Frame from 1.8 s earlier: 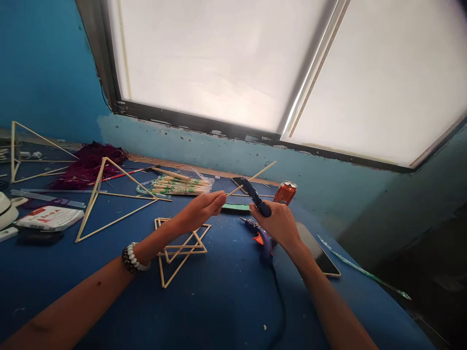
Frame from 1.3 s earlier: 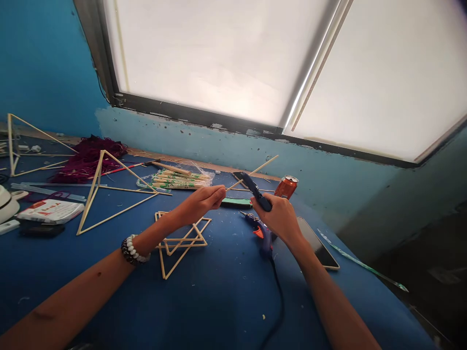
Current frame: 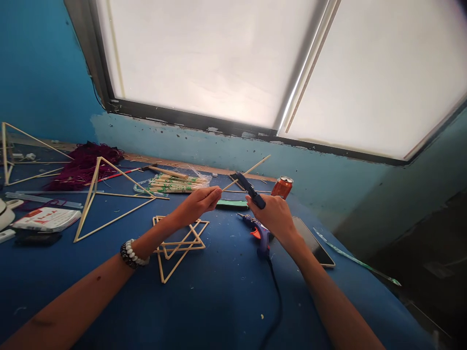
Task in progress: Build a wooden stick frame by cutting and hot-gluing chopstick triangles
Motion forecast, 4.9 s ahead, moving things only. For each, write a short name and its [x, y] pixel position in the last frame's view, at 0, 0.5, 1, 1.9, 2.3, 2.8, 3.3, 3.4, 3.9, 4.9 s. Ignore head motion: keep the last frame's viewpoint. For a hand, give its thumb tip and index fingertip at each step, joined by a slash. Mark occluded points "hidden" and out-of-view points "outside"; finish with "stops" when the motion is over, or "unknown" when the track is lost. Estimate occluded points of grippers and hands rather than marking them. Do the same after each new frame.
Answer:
dark blue cutting pliers: [250, 191] [250, 190] [250, 188] [254, 189] [255, 188] [262, 183] [275, 183] [274, 183] [275, 184] [272, 188]
wooden chopstick: [246, 173] [245, 173] [244, 170] [251, 170] [252, 170] [224, 187] [223, 187] [222, 194] [211, 179] hidden
wooden chopstick: [236, 192] [236, 192] [236, 192] [236, 192] [236, 192] [236, 192] [236, 192] [236, 192] [236, 192] [243, 177]
left hand: [223, 189]/[213, 206] [224, 189]/[214, 205] [223, 189]/[214, 204] [226, 192]/[216, 208] [227, 192]/[217, 209] [223, 187]/[216, 203] [220, 194]/[217, 200] [216, 198]/[212, 203] [218, 185]/[218, 184] [238, 176]/[231, 175]
right hand: [248, 196]/[258, 211] [248, 196]/[257, 211] [242, 197]/[251, 199] [275, 186]/[261, 205] [281, 180]/[259, 200] [284, 178]/[263, 200] [299, 177]/[272, 196] [298, 177]/[271, 196] [298, 176]/[272, 195] [295, 178]/[267, 196]

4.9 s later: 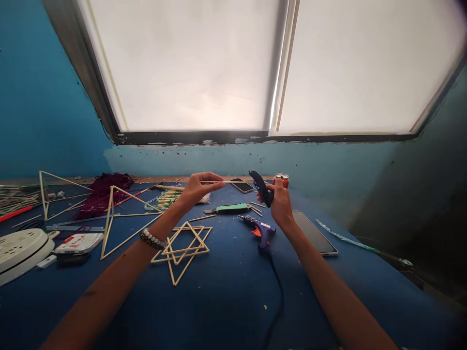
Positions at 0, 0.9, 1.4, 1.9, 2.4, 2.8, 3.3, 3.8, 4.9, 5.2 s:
dark blue cutting pliers: [261, 188] [249, 192] [249, 193] [259, 192] [253, 193] [256, 193] [256, 193] [249, 191] [242, 203] [249, 196]
wooden chopstick: hidden hidden hidden [225, 205] [241, 233] stops
wooden chopstick: [235, 182] [215, 194] [215, 214] [229, 185] [237, 206] [222, 218] [230, 211] [236, 211] [240, 212] [236, 218]
left hand: [227, 182]/[223, 182] [209, 199]/[212, 199] [209, 217]/[206, 218] [229, 198]/[229, 200] [248, 219]/[242, 219] [247, 233]/[243, 232] [240, 229]/[241, 232] [245, 232]/[243, 236] stops
right hand: [278, 176]/[260, 196] [265, 182]/[252, 203] [266, 182]/[253, 201] [274, 178]/[257, 200] [272, 180]/[252, 204] [275, 180]/[253, 202] [270, 181]/[247, 207] [238, 211]/[238, 211] [238, 217]/[240, 219] [243, 210]/[248, 213]

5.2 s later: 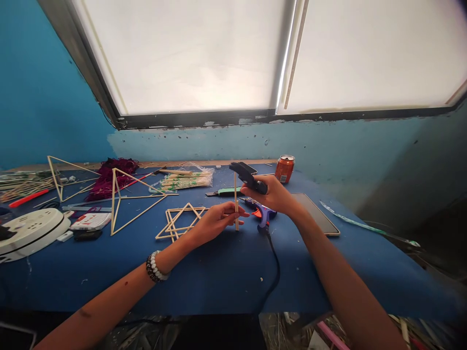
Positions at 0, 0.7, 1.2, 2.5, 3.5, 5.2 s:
dark blue cutting pliers: [249, 177] [249, 191] [246, 192] [245, 191] [241, 182] [262, 163]
wooden chopstick: [237, 216] hidden hidden [222, 205] [221, 196] [220, 192]
wooden chopstick: [236, 199] [225, 180] [230, 182] [227, 181] [226, 174] [222, 191]
left hand: [244, 212]/[245, 215] [230, 198]/[234, 202] [225, 199]/[232, 198] [231, 196]/[235, 196] [229, 186]/[231, 187] [228, 186]/[230, 186]
right hand: [243, 191]/[248, 195] [256, 196]/[251, 185] [257, 194]/[250, 185] [252, 192]/[257, 195] [242, 186]/[251, 186] [278, 153]/[266, 180]

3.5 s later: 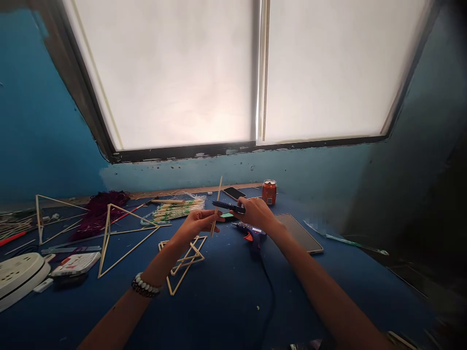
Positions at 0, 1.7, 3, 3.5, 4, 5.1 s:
dark blue cutting pliers: [231, 208] [248, 190] [306, 181] [263, 188] [252, 191] [246, 201]
wooden chopstick: [217, 202] [214, 219] hidden hidden hidden hidden
cut wooden chopstick piece: hidden hidden [257, 190] [220, 179] [240, 219] [236, 225]
left hand: [220, 214]/[222, 214] [220, 213]/[221, 213] [256, 195]/[254, 191] [221, 194]/[219, 201] [244, 214]/[243, 225] [242, 222]/[251, 226]
right hand: [232, 212]/[241, 211] [260, 181]/[253, 205] [322, 183]/[285, 186] [259, 183]/[250, 196] [238, 200]/[240, 205] [238, 220]/[239, 220]

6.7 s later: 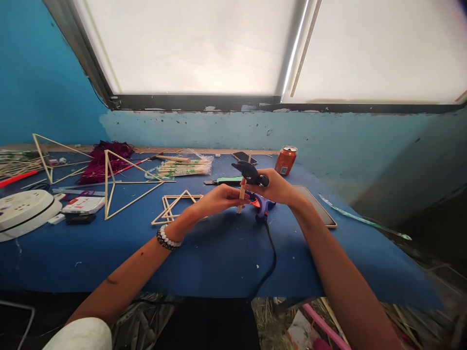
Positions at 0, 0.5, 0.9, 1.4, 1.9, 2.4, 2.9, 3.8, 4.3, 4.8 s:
dark blue cutting pliers: [251, 174] [250, 178] [249, 178] [249, 178] [252, 176] [266, 186] [265, 190] [264, 191] [263, 190] [263, 186]
right hand: [244, 187]/[244, 188] [242, 190]/[244, 192] [243, 191]/[246, 191] [240, 189]/[244, 191] [245, 187]/[248, 189] [274, 190]/[268, 182] [271, 193]/[264, 184] [271, 191]/[271, 190] [271, 191]/[277, 191] [265, 189]/[273, 191]

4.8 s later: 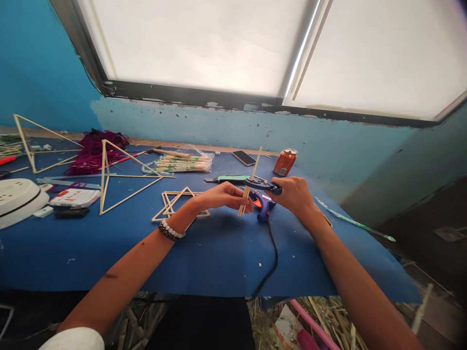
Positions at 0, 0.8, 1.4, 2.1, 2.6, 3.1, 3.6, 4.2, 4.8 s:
dark blue cutting pliers: [264, 186] [271, 175] [275, 178] [266, 187] [266, 188] [264, 192] [255, 196] [247, 177] [240, 182]
wooden chopstick: [242, 202] [242, 194] [244, 195] [246, 204] [246, 203] [240, 197] [238, 193] [230, 199] [229, 202]
wooden chopstick: [244, 202] [244, 194] [246, 195] [248, 204] [249, 203] [241, 197] [240, 193] [232, 199] [230, 202]
cut wooden chopstick piece: [252, 179] [244, 194] [247, 195] [250, 204] [251, 202] [251, 217] stops
left hand: [253, 203]/[256, 206] [251, 195]/[253, 198] [253, 200]/[256, 201] [257, 207]/[261, 208] [256, 205]/[261, 207] [249, 204]/[251, 203] [244, 203]/[247, 204] [238, 204]/[243, 206] [236, 199]/[237, 197]
right hand: [266, 189]/[274, 191] [270, 177]/[273, 181] [261, 181]/[259, 183] [251, 194]/[253, 194] [254, 193]/[259, 195] [256, 198]/[257, 201] [259, 202]/[253, 198] [238, 189]/[239, 188] [229, 193]/[237, 195]

